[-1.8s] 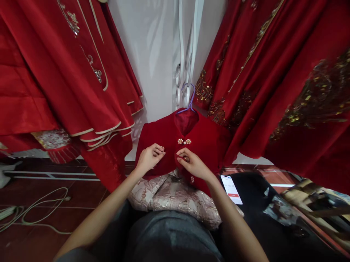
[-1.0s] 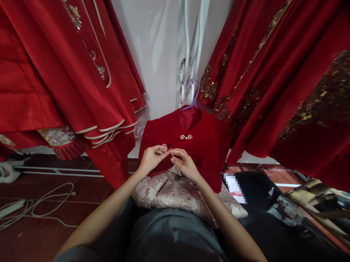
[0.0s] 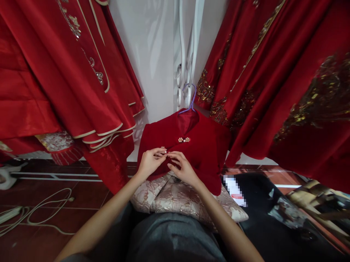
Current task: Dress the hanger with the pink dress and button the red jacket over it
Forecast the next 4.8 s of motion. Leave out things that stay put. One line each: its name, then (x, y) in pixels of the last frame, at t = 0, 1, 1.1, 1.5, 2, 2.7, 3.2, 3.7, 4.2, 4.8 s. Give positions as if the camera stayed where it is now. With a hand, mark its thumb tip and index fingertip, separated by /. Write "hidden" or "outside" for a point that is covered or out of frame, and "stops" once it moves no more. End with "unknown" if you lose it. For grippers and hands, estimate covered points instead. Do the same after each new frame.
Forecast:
left hand: (166, 155)/(167, 151) (167, 155)/(167, 151) (166, 155)/(167, 151) (166, 155)/(168, 152) (166, 157)/(169, 152) (166, 157)/(169, 153) (166, 156)/(168, 153) (152, 176)/(156, 168) (155, 175)/(159, 169) (156, 172)/(160, 170)
right hand: (169, 165)/(167, 156) (168, 166)/(166, 152) (168, 167)/(166, 153) (168, 168)/(165, 153) (170, 166)/(166, 153) (173, 166)/(167, 156) (176, 167)/(167, 155) (192, 171)/(187, 171) (180, 176)/(178, 172) (166, 171)/(167, 168)

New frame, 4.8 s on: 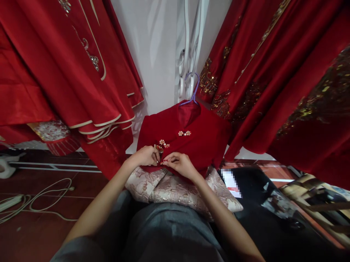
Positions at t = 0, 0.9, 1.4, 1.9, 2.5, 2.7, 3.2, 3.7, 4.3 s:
left hand: (155, 165)/(159, 163) (159, 165)/(160, 164) (159, 164)/(161, 162) (157, 164)/(159, 155) (164, 165)/(161, 162) (163, 163)/(161, 162) (165, 144)/(167, 144) (167, 144)/(165, 145) (187, 135)/(186, 133)
right hand: (165, 163)/(166, 161) (164, 163)/(164, 163) (165, 162)/(165, 162) (173, 159)/(173, 157) (167, 165)/(168, 162) (165, 165)/(167, 163) (175, 173)/(174, 172) (177, 172)/(176, 171) (191, 174)/(188, 173)

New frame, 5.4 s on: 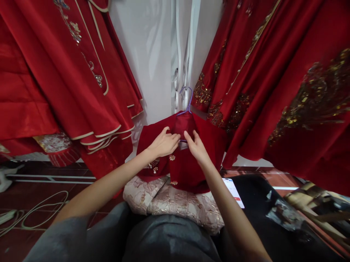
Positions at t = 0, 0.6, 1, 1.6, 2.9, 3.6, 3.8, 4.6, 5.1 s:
red jacket with flower clasps: (183, 150) (185, 131) (186, 139) (143, 160) stops
pink brocade dress: (175, 199) (175, 199) (182, 183) (182, 181) (182, 188) (185, 188) (183, 187) (179, 182) (179, 182)
purple wire hanger: (188, 112) (188, 112) (188, 112) (188, 112) (188, 112) (189, 118) stops
left hand: (179, 142)/(177, 141) (156, 127)/(155, 129) (154, 123)/(154, 130) (154, 127)/(155, 127) (187, 160)/(186, 162) (194, 163)/(192, 164) (193, 156)/(194, 160) (141, 135)/(139, 136) (151, 125)/(150, 126)
right hand: (187, 129)/(192, 127) (210, 121)/(217, 129) (219, 126)/(222, 137) (232, 134)/(231, 134) (244, 143)/(244, 143) (227, 125)/(224, 125) (216, 125)/(214, 123) stops

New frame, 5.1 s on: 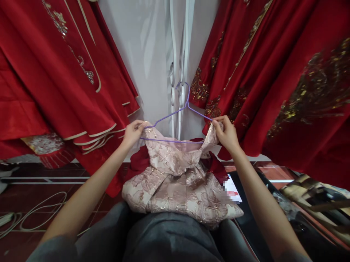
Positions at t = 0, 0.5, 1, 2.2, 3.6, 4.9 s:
red jacket with flower clasps: (140, 160) (140, 160) (140, 160) (173, 132) (185, 137) (183, 148)
pink brocade dress: (178, 180) (177, 180) (179, 182) (173, 198) stops
purple wire hanger: (186, 116) (186, 116) (185, 116) (185, 109) stops
left hand: (147, 124)/(147, 125) (135, 131)/(134, 131) (159, 122)/(158, 122) (146, 114)/(143, 118) (140, 129)/(137, 122) (179, 149)/(176, 146)
right hand: (214, 121)/(214, 121) (215, 121)/(214, 121) (206, 123)/(207, 120) (197, 132)/(200, 137) (254, 138)/(242, 129) (185, 154)/(184, 142)

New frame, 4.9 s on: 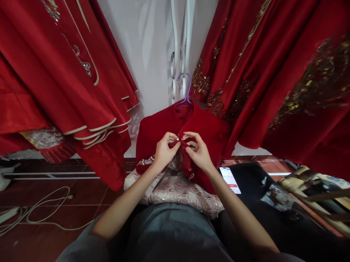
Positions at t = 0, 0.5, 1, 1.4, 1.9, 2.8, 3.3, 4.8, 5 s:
left hand: (179, 143)/(177, 140) (181, 144)/(183, 141) (183, 143)/(184, 141) (183, 142)/(184, 143) (185, 142)/(184, 140) (183, 142)/(184, 142) (184, 143)/(184, 143) (166, 155)/(163, 151) (166, 156)/(164, 151)
right hand: (185, 148)/(185, 135) (189, 140)/(185, 135) (188, 142)/(187, 136) (187, 142)/(187, 135) (189, 141)/(189, 132) (187, 141)/(188, 132) (187, 141)/(188, 134) (182, 158)/(181, 155) (169, 155)/(172, 149)

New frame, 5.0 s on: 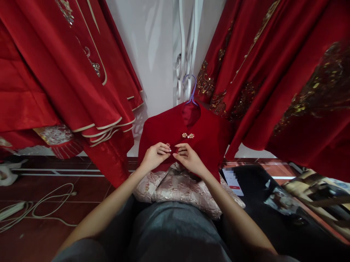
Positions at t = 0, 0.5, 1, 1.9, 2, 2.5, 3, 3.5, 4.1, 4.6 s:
left hand: (171, 155)/(169, 150) (170, 155)/(169, 147) (171, 152)/(169, 147) (172, 149)/(170, 145) (172, 149)/(170, 144) (171, 150)/(172, 146) (158, 160)/(165, 159) (159, 165)/(162, 162) (165, 156)/(162, 152) (167, 164)/(166, 161)
right hand: (174, 154)/(176, 148) (172, 157)/(172, 150) (172, 159)/(169, 150) (173, 157)/(171, 148) (174, 157)/(171, 147) (174, 156)/(171, 148) (187, 166)/(186, 159) (189, 175)/(189, 163) (183, 158)/(191, 151) (173, 166)/(179, 157)

